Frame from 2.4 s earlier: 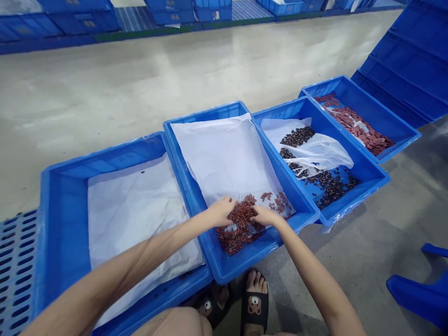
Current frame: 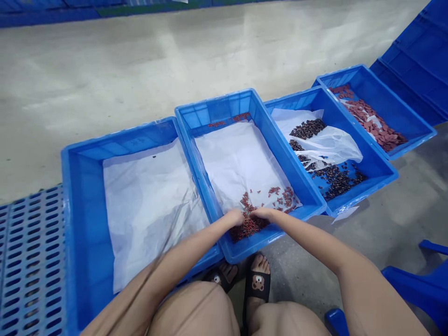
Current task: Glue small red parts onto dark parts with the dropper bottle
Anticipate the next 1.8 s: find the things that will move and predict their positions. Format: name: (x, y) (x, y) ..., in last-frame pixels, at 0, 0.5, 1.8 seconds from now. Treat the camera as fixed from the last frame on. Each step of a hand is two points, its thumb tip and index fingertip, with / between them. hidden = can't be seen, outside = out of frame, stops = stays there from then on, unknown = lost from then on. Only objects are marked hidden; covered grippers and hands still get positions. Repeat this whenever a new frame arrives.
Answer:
bunch of small red parts: (248, 220) (248, 213) (256, 215)

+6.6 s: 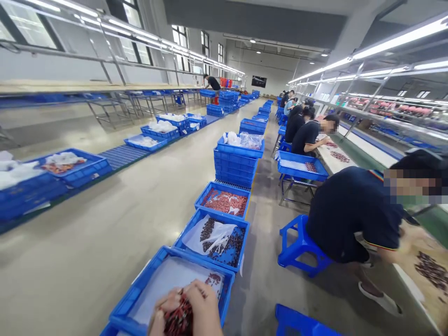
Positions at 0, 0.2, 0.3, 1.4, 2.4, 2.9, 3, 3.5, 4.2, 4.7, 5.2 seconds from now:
bunch of small red parts: (179, 317) outside outside hidden outside outside outside outside outside outside outside
right hand: (183, 285)/(184, 305) (263, 316)/outside outside unknown

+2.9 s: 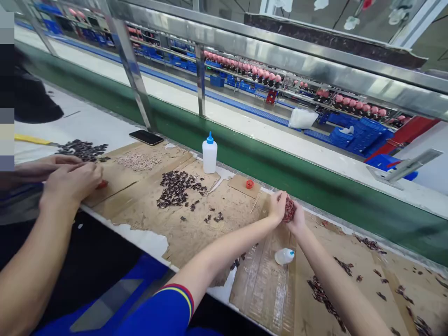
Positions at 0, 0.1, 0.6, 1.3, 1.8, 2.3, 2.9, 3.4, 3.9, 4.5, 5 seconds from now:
bunch of small red parts: (288, 209) (286, 216) (276, 231) (278, 231) (277, 234) (276, 229) (279, 236) stops
small dropper bottle with blue tip: (283, 256) (283, 256) (283, 256) (283, 256) (283, 256) (283, 256) (283, 256) (282, 261) (320, 309) (341, 316) (329, 312)
left hand: (285, 192)/(287, 201) (283, 196)/(285, 205) (279, 214)/(280, 219) (283, 243)/(290, 229) (277, 236)/(281, 221) (278, 239)/(280, 224) (267, 231)/(269, 224) (254, 232)/(255, 233) (250, 234)/(251, 238) (270, 279)/(266, 282) (271, 288)/(275, 289)

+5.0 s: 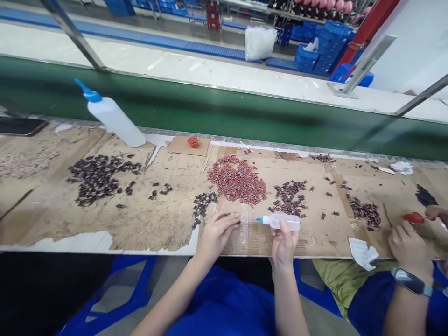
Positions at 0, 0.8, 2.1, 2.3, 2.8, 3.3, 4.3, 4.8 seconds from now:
small dropper bottle with blue tip: (282, 221) (262, 217) (267, 217) (270, 211) (239, 212) (239, 216) stops
small dark part: (239, 220) (238, 219) (238, 219) (237, 219) (227, 214) (218, 212) (255, 234) (264, 234)
small red part: hidden hidden hidden hidden hidden (248, 203) (258, 234) (267, 234)
left hand: (236, 223)/(241, 222) (233, 221)/(237, 219) (233, 220)/(237, 219) (233, 220)/(238, 217) (223, 216)/(230, 213) (214, 216)/(218, 211) (252, 238)/(260, 235) (263, 238)/(267, 237)
right hand: (279, 218)/(278, 216) (258, 212)/(255, 218) (265, 211)/(264, 216) (266, 214)/(275, 213) (232, 221)/(244, 211) (251, 203)/(246, 206) (260, 231)/(259, 232) (266, 235)/(266, 234)

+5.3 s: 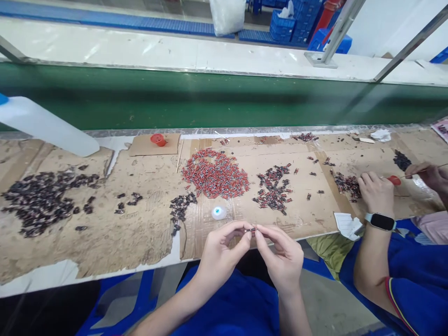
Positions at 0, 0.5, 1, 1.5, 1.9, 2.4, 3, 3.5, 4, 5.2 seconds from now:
small dropper bottle with blue tip: (219, 213) (219, 213) (219, 213) (219, 213) (219, 213) (219, 213) (219, 213) (219, 213) (219, 213) (257, 210)
pile of assembled red-and-dark parts: (273, 189) (278, 183) (329, 179) stops
small dark part: (251, 230) (246, 248) (241, 248) (237, 251) (236, 252) (227, 249) (235, 223) (232, 222) hidden hidden
small red part: (254, 230) (250, 249) (245, 249) (241, 252) (240, 253) (232, 250) (239, 222) (235, 220) hidden hidden
left hand: (251, 233)/(255, 232) (242, 247)/(245, 248) (240, 250)/(242, 251) (234, 252)/(235, 254) (234, 254)/(237, 254) (225, 252)/(227, 250) (230, 228)/(238, 221) (219, 229)/(234, 220) (184, 200)/(179, 181) (215, 222)/(221, 217)
right hand: (256, 236)/(252, 230) (256, 194)/(252, 178) (311, 177)/(313, 167) (288, 167)/(288, 157) (278, 202)/(274, 185) (272, 171)/(275, 158) (241, 227)/(235, 215) (238, 224)/(232, 218) (297, 198)/(307, 191) (263, 205)/(256, 206)

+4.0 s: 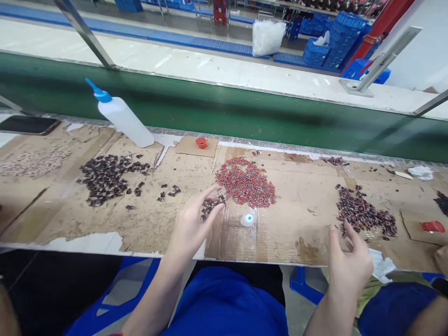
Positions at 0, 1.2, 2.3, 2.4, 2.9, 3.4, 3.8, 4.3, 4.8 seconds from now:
small dropper bottle with blue tip: (248, 220) (284, 228) (264, 222) (264, 222) (264, 223) (298, 211) (293, 206) stops
left hand: (222, 204)/(221, 186) (239, 230)/(244, 226) (239, 227)/(238, 226) stops
right hand: (326, 224)/(335, 219) (290, 224)/(281, 223) (260, 219)/(257, 224) (261, 219)/(258, 224) (260, 220)/(257, 225) (287, 214)/(302, 215) (284, 218)/(305, 212) (271, 222)/(260, 214) (261, 205)/(263, 208)

